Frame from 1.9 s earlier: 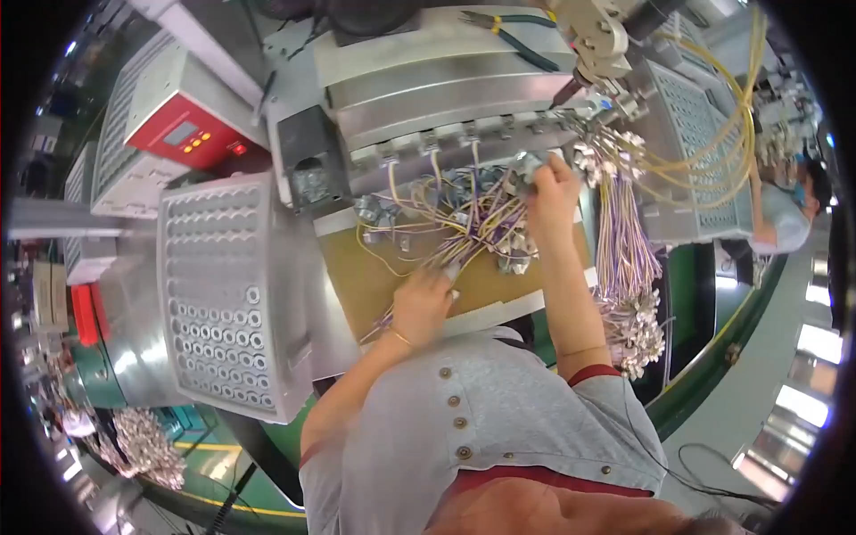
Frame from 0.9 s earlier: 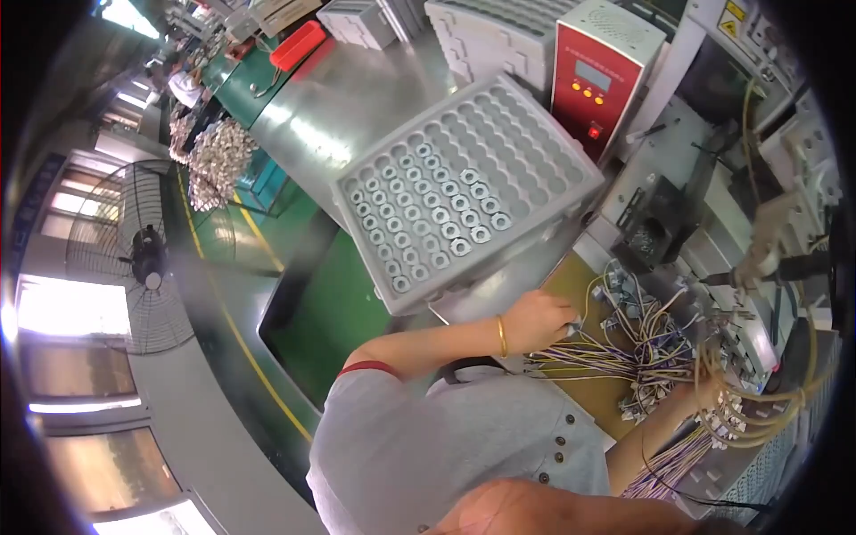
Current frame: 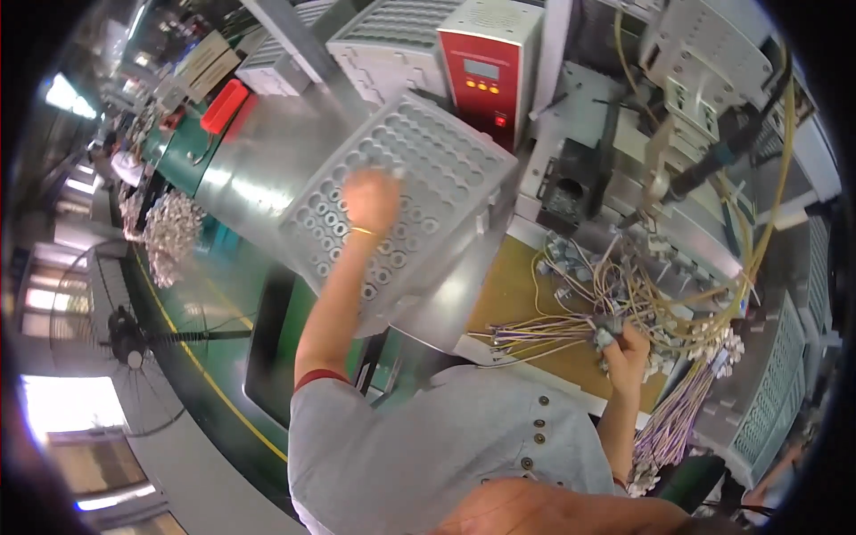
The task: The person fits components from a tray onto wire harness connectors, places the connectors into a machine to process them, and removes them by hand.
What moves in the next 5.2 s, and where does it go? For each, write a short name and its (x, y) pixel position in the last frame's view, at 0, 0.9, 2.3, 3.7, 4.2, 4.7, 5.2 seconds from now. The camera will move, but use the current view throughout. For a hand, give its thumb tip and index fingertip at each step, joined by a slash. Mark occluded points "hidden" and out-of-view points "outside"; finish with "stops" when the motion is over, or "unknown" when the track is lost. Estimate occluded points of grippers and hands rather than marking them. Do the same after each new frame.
wire harness with connector: (599, 330) (598, 312) (698, 299) (705, 278) stops
wire harness with connector: hidden hidden hidden (559, 308) (564, 315) (571, 333) (582, 337)
small metal ring component: hidden hidden hidden hidden (542, 302) (565, 328) (578, 331)
left hand: (402, 189)/(389, 188) (555, 316)/(564, 288) (555, 346)/(558, 340) (388, 199)/(381, 186) (537, 311)/(546, 283) (552, 334)/(566, 310) (567, 337)/(581, 316)
right hand: (600, 331)/(598, 321) (580, 316)/(587, 318) (692, 297)/(687, 296) (567, 321)/(574, 325) (567, 325)/(570, 320) (570, 341)/(581, 345) (582, 344)/(593, 347)

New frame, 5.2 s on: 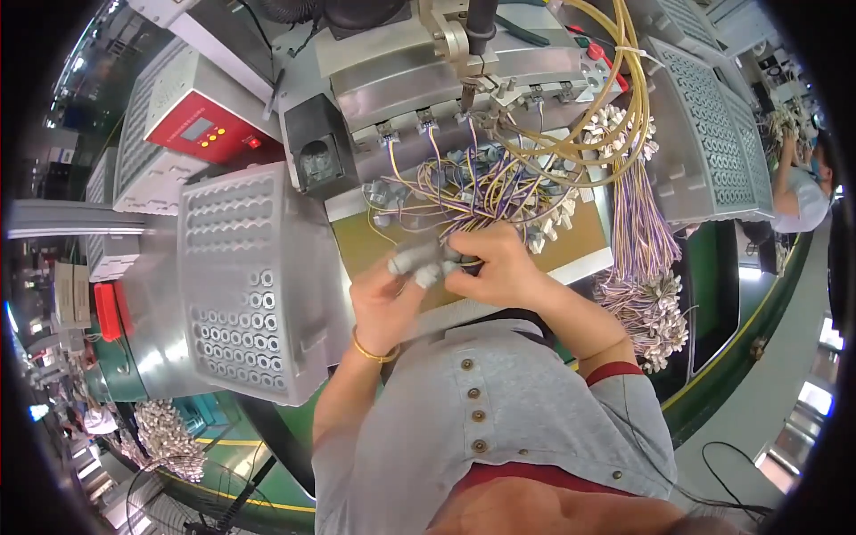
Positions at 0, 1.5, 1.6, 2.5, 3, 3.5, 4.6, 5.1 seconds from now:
wire harness with connector: hidden hidden hidden (384, 226) (395, 238) (395, 236) (396, 155) (388, 140)
left hand: (431, 273)/(427, 244) (378, 275)/(380, 264) (377, 273)/(378, 261) (277, 273)/(265, 257) (387, 264)/(378, 234) (381, 246)/(385, 229) (365, 276)/(361, 259) (367, 269)/(370, 258)
right hand: (453, 266)/(466, 260) (563, 171)/(563, 168) (532, 192)/(531, 184) (409, 238)/(394, 227) (412, 249)/(421, 243) (412, 249)/(411, 245) (409, 137)/(409, 145) (409, 242)/(408, 233)

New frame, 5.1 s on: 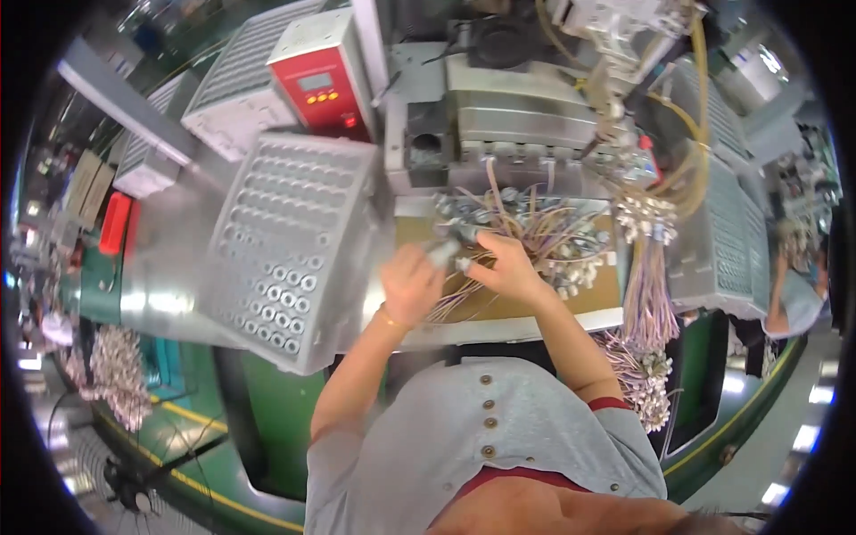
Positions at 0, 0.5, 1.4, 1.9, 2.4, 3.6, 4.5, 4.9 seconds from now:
wire harness with connector: hidden (464, 229) (476, 238) (454, 239) (486, 223) (497, 195) (518, 164) (519, 158)
left hand: (428, 259)/(439, 248) (308, 249)/(293, 240) (452, 260)/(450, 235) (444, 252)/(448, 234) (442, 274)/(445, 267) (424, 267)/(423, 252) (431, 269)/(437, 252) (390, 244)/(384, 238)
right hand: (474, 246)/(474, 239) (472, 246)/(468, 239) (474, 253)/(483, 249) (460, 254)/(461, 249) (488, 238)/(489, 223) (494, 211)/(497, 207) (526, 187)/(526, 196) (487, 253)/(486, 248)

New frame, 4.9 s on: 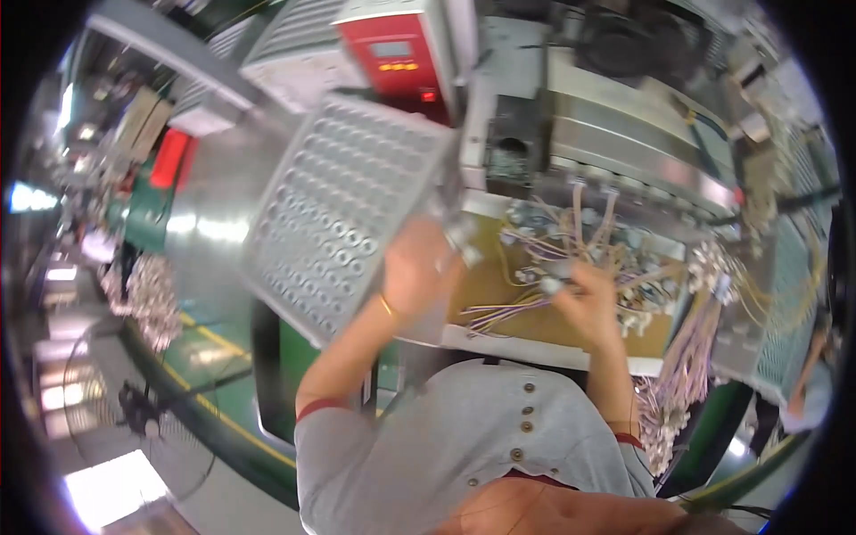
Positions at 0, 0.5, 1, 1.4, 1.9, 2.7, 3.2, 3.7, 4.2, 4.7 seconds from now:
wire harness with connector: (550, 276) (552, 275) (565, 273) (570, 274) (573, 280) (652, 214) (648, 200) stops
wire harness with connector: hidden hidden hidden hidden hidden hidden hidden (500, 281) (526, 267) (547, 274)
small metal ring component: hidden hidden (521, 273) (529, 277) (543, 280) hidden hidden hidden hidden hidden
left hand: (448, 251)/(441, 244) (304, 205)/(291, 191) (515, 283)/(518, 254) (524, 292)/(527, 256) (531, 287)/(539, 264) (537, 298)/(549, 286) (508, 293)/(514, 286) (444, 273)/(445, 240) (308, 218)/(296, 204) (511, 285)/(513, 252)
right hand: (549, 284)/(549, 277) (550, 278)/(549, 273) (545, 284)/(552, 284) (549, 283)/(561, 287) (547, 294)/(558, 293) (636, 219)/(634, 229) (639, 236)/(641, 243) (517, 301)/(512, 286) (536, 279)/(533, 273) (541, 283)/(551, 282)

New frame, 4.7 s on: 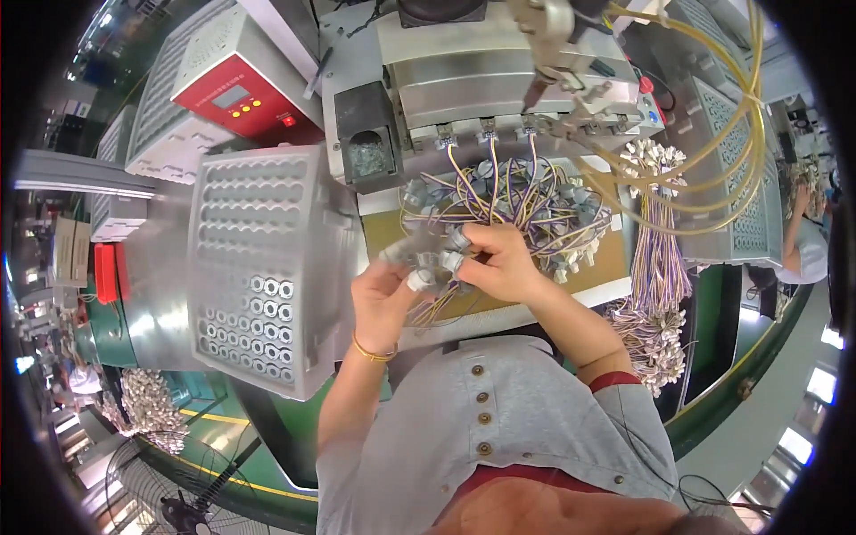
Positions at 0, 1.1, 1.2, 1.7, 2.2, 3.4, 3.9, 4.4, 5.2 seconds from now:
wire harness with connector: (448, 253) (481, 244) (545, 188) (567, 162) hidden (564, 130) stops
wire harness with connector: hidden hidden hidden hidden hidden (467, 257) (477, 254) (597, 180) (594, 150)
small metal ring component: hidden hidden hidden hidden hidden (449, 264) (466, 254) hidden hidden
left hand: (425, 273)/(416, 238) (453, 264)/(458, 233) (463, 270)/(462, 245) (427, 295)/(436, 282) (399, 306)/(406, 290) (449, 278)/(441, 241) (461, 258)/(464, 238) (516, 247)/(511, 207) (487, 293)/(491, 276)
right hand: (453, 261)/(464, 256) (485, 244)/(480, 227) (531, 202)/(532, 194) (573, 148)/(567, 154) (472, 271)/(472, 255) (476, 264)/(486, 261) (484, 265)/(489, 264) (578, 190)/(577, 186) (599, 156)/(595, 155)

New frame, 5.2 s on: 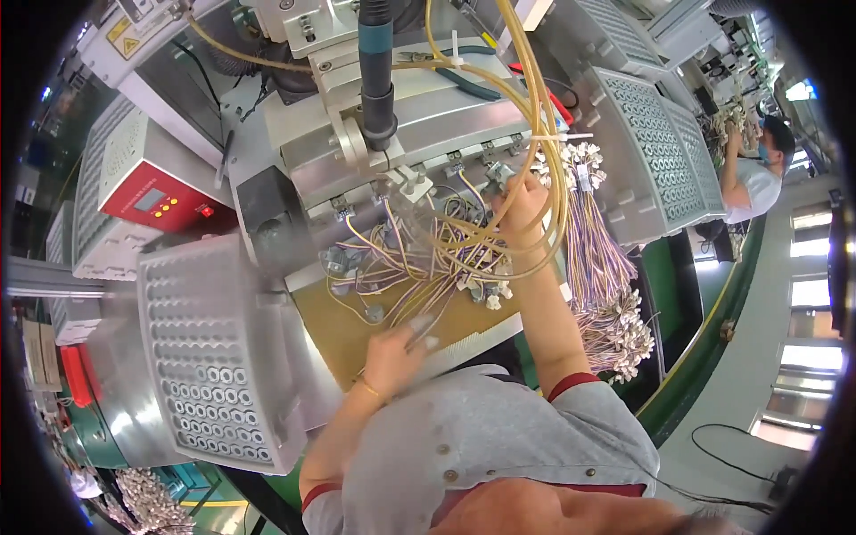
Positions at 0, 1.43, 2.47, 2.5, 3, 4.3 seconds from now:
wire harness with connector: hidden (324, 339) (375, 316) (376, 316) (435, 268) hidden
small metal ring component: hidden hidden (367, 319) (368, 319) (435, 268) hidden
left hand: (425, 338)/(425, 321) (198, 376)/(183, 374) (363, 338)/(352, 309) (362, 335)/(353, 307) (392, 321)/(392, 296) (317, 343)/(315, 326)
right hand: (505, 178)/(501, 178) (361, 350)/(365, 342) (379, 331)/(387, 326) (379, 331)/(386, 326) (432, 276)/(432, 266) (413, 301)/(405, 283)

